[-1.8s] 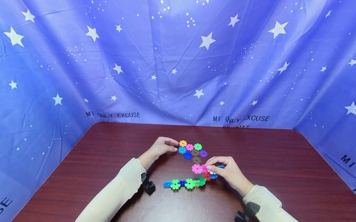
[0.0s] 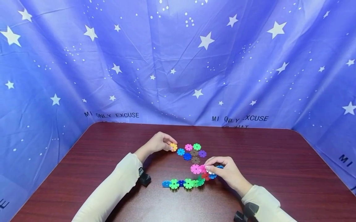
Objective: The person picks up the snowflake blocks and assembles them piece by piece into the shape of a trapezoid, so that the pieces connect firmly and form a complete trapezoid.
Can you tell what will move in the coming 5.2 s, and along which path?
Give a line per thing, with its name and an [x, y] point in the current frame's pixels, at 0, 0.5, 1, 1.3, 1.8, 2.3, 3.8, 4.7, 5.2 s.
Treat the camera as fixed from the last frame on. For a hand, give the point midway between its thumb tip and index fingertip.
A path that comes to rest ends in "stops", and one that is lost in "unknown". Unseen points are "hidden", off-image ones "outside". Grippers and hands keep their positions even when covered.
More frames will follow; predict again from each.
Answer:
orange snowflake block: [174, 147] [179, 164] [185, 168] [187, 169] [190, 168] stops
left hand: [177, 148] [181, 164] [187, 169] [190, 170] [193, 168] [195, 168] [184, 151] [180, 153] [181, 155]

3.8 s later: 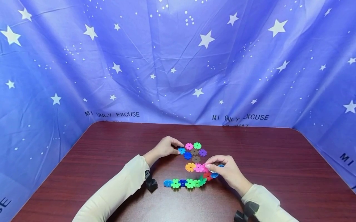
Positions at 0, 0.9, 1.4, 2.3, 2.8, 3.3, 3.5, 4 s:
light blue snowflake block: [181, 151] [176, 152] [177, 155] [183, 162] [185, 164] stops
left hand: [185, 150] [180, 152] [181, 154] [186, 161] [188, 162] stops
right hand: [208, 166] [209, 166] [210, 164] [211, 162] [210, 163] [206, 164] [205, 165] [200, 166]

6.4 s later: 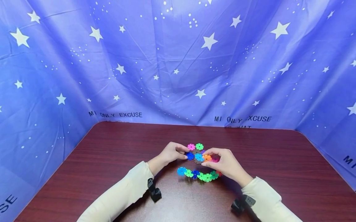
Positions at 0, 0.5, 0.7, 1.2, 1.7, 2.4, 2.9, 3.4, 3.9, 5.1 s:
multicolored snowflake block chain: [216, 175] [218, 181] [217, 186] [217, 185] [218, 186] [218, 186] [217, 186] [219, 186] [220, 185] [224, 185]
orange snowflake block: [207, 158] [206, 163] [204, 165] [204, 165] [204, 167] [202, 170] [203, 169] [204, 169] [205, 169] [209, 170]
light blue snowflake block: [199, 158] [198, 161] [198, 163] [197, 162] [197, 163] [196, 164] [197, 163] [198, 162] [199, 162] [203, 165]
dark blue snowflake block: [190, 157] [190, 156] [189, 157] [183, 160] [186, 160] [190, 162] [191, 161] [193, 161] [193, 162] [197, 163]
left hand: [191, 155] [193, 156] [193, 157] [188, 161] [189, 159] [192, 161] [193, 160] [195, 160] [195, 162] [194, 146]
right hand: [204, 161] [202, 164] [201, 167] [200, 166] [199, 167] [199, 168] [200, 165] [200, 164] [201, 165] [205, 168]

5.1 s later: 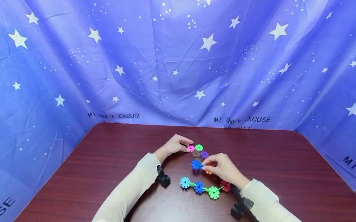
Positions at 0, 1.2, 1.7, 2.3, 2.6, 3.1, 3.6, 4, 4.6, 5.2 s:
multicolored snowflake block chain: [224, 186] [227, 185] [227, 185] [227, 186] [227, 186] [228, 187] [230, 187] [235, 188] stops
orange snowflake block: [209, 171] [210, 171] [211, 171] [211, 172] [211, 172] [212, 172] [213, 172] [218, 174] stops
light blue snowflake block: [202, 166] [204, 165] [204, 164] [204, 165] [204, 164] [204, 165] [206, 167] [211, 169] stops
dark blue snowflake block: [196, 165] [198, 165] [198, 164] [197, 165] [197, 165] [198, 166] [200, 168] [204, 170] stops
pink snowflake block: [191, 149] [187, 160] [189, 162] [189, 163] [190, 163] [191, 164] [194, 166] [196, 169] [197, 172] [198, 173]
left hand: [194, 147] [190, 163] [193, 164] [194, 165] [194, 165] [196, 166] [198, 168] [196, 162] [201, 164] [200, 164]
right hand: [204, 169] [206, 168] [206, 167] [205, 168] [205, 168] [205, 168] [208, 169] [212, 172] [213, 174] [214, 174]

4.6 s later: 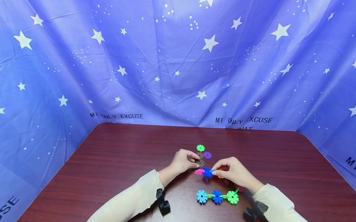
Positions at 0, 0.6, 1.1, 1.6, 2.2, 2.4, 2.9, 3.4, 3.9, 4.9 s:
dark blue snowflake block: [207, 173] [207, 173] [208, 173] [208, 169] [208, 166] [208, 166] [207, 165] [206, 165] [207, 169] [208, 169]
pink snowflake block: [199, 172] [199, 173] [200, 172] [200, 168] [201, 164] stops
brown snowflake block: [200, 162] [200, 162] [199, 165] [195, 164] [190, 163] [190, 162] [191, 162] [192, 162] [194, 163] [196, 162]
left hand: [202, 164] [202, 164] [202, 166] [197, 165] [191, 161] [191, 162] [193, 162] [194, 161] [196, 161] [197, 160]
right hand: [215, 174] [215, 174] [216, 174] [215, 171] [215, 168] [216, 168] [215, 167] [212, 166] [204, 166] [205, 165]

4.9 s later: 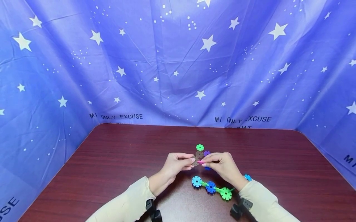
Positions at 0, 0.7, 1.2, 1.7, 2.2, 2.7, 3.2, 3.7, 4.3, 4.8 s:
multicolored snowflake block chain: [233, 190] [236, 193] [236, 198] [232, 200] [230, 201] [227, 201] [224, 201] [219, 200] [212, 204] [209, 205]
orange snowflake block: hidden [226, 174] [230, 177] [228, 177] [228, 179] [227, 179] [226, 179] [221, 179] [216, 181] [214, 183]
light blue snowflake block: hidden hidden [224, 172] [223, 171] [223, 172] [222, 172] [221, 171] [217, 171] [213, 173] [212, 174]
dark blue snowflake block: [207, 168] [214, 167] [218, 168] [218, 167] [218, 167] [217, 167] [217, 166] [214, 166] [210, 167] [210, 167]
pink snowflake block: [201, 162] [208, 160] [212, 161] [213, 160] [213, 159] [212, 160] [214, 158] [210, 157] [208, 159] [208, 160]
brown snowflake block: [195, 161] [202, 157] [206, 158] [207, 156] [208, 156] [208, 156] [210, 154] [207, 153] stops
left hand: [197, 159] [196, 156] [199, 156] [202, 155] [203, 156] [205, 158] [199, 159] [200, 158] [202, 159] [202, 159]
right hand: [204, 164] [211, 164] [216, 165] [216, 163] [217, 164] [216, 164] [217, 162] [214, 160] [211, 160] [211, 155]

